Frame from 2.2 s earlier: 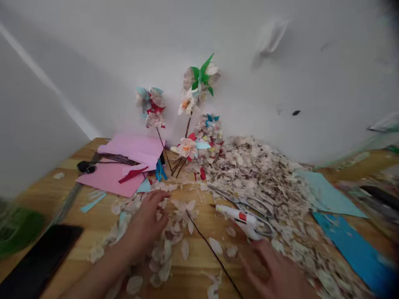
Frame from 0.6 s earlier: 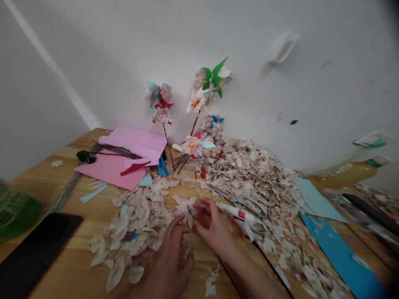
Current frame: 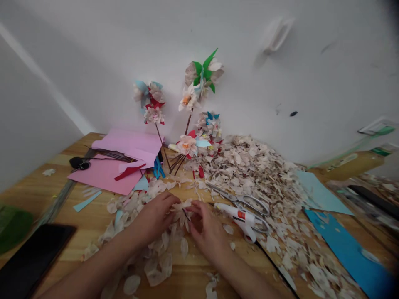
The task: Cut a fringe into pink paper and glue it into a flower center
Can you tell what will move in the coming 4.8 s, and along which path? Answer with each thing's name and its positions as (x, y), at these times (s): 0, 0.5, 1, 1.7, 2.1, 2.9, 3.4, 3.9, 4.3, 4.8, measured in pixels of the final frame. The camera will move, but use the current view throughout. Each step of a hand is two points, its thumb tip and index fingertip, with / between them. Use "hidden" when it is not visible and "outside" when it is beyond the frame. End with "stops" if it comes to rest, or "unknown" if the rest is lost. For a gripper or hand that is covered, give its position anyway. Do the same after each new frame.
white hot glue gun: (241, 217) (241, 217) (241, 217) (241, 217) (241, 217) (241, 217) (241, 217) (240, 217) (249, 209) (214, 217)
left hand: (171, 211)/(181, 205) (174, 209)/(182, 210) (173, 210)/(181, 209) (172, 209)/(179, 207) (172, 210)/(179, 207) (167, 199)/(173, 190) (151, 200)/(150, 187) (136, 220)/(138, 175) (133, 206)/(136, 197) (133, 206)/(134, 208)
right hand: (193, 223)/(190, 204) (193, 220)/(190, 204) (193, 221)/(190, 204) (193, 221)/(189, 205) (194, 222)/(189, 206) (198, 226)/(197, 208) (269, 242)/(274, 216) (238, 230)/(239, 216) (238, 215)/(234, 210) (208, 226)/(205, 221)

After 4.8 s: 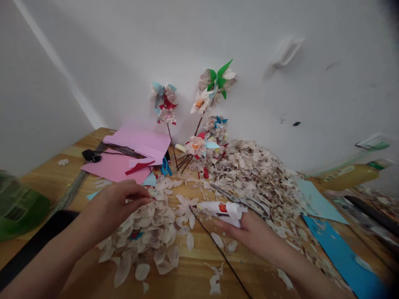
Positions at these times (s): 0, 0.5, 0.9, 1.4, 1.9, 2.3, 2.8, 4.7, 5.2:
white hot glue gun: (224, 211) (222, 209) (221, 208) (220, 209) (223, 211) (234, 211) (247, 203) hidden (248, 214)
left hand: (149, 197)/(148, 200) (151, 192)/(140, 198) (151, 192)/(140, 197) (151, 193)/(139, 198) (152, 191)/(140, 198) (152, 187)/(150, 178) (147, 184)/(151, 179) (149, 183)/(143, 183) (169, 212)/(163, 192)
right hand: (217, 221)/(213, 217) (214, 218)/(225, 231) (213, 218)/(222, 229) (212, 218)/(222, 227) (215, 221)/(225, 230) (224, 220)/(220, 216) (231, 209)/(228, 218) unknown

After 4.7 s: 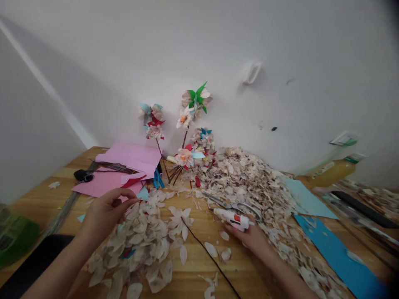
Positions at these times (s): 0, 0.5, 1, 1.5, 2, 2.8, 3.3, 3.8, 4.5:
left hand: (138, 198)/(133, 199) (157, 225)/(153, 206) (158, 226)/(148, 208) (153, 236)/(151, 217) (131, 222)/(130, 217) (117, 212)/(116, 207) unknown

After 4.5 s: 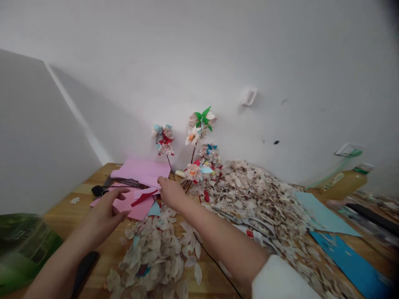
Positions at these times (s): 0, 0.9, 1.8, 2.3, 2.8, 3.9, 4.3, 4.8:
small pink paper strip: (153, 176) (147, 175) (207, 223) (166, 260) (175, 207) (279, 190) (217, 267) (249, 283)
left hand: (131, 206)/(129, 192) (129, 196)/(128, 183) (144, 206)/(145, 179) (154, 207)/(148, 184) (161, 215)/(167, 205) (147, 215)/(145, 210) (173, 216)/(171, 210) (168, 212)/(167, 208)
right hand: (156, 190)/(157, 184) (149, 173)/(151, 169) (216, 237)/(211, 211) (153, 242)/(147, 231) (164, 190)/(165, 192) (264, 179)/(275, 185) (198, 246)/(191, 227) (229, 262)/(235, 272)

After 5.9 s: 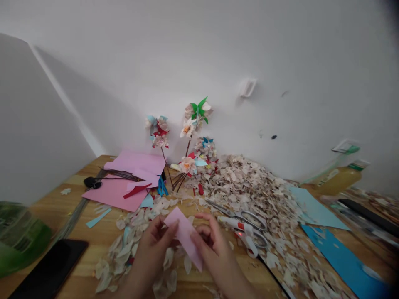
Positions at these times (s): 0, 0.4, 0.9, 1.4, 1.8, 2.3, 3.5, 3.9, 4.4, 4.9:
small pink paper strip: (185, 235) (186, 247) (189, 248) (188, 237) (185, 239) (176, 258) (172, 256) (171, 259) (169, 252) (170, 264)
left hand: (181, 223)/(177, 229) (187, 228)/(184, 231) (192, 236)/(189, 231) (186, 227)/(179, 235) (187, 232)/(180, 228) (181, 248)/(178, 234) (179, 246)/(175, 232) (176, 241)/(171, 228) (173, 235)/(168, 223) (170, 245)/(178, 238)
right hand: (193, 230)/(194, 218) (193, 270)/(179, 247) (187, 251)/(190, 235) (188, 249)/(189, 230) (187, 247)/(191, 243) (179, 263)/(180, 262) unknown

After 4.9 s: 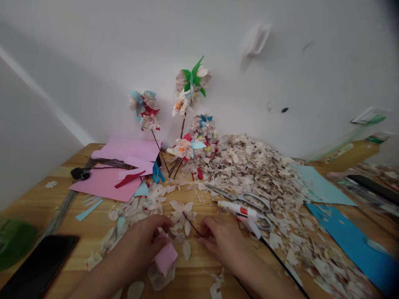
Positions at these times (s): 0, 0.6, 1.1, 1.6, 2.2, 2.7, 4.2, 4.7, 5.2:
white petal flower on a brown stem: (183, 214) (187, 206) (179, 194) (161, 205) (160, 205) (160, 204) (184, 204) (186, 208) (185, 210)
small pink paper strip: (165, 257) (167, 251) (125, 242) (134, 258) (131, 259) (129, 259) (120, 228) hidden hidden
left hand: (165, 237)/(173, 228) (164, 234)/(177, 231) (154, 209)/(158, 199) (161, 217)/(164, 195) (164, 214)/(166, 202) (165, 213)/(169, 201) (140, 185)/(147, 188) unknown
right hand: (202, 238)/(202, 233) (206, 229)/(204, 233) (197, 227)/(197, 231) (188, 237)/(189, 243) (189, 237)/(191, 244) (190, 238)/(191, 244) (207, 224)/(202, 226) (208, 225)/(203, 227) (203, 227)/(205, 226)

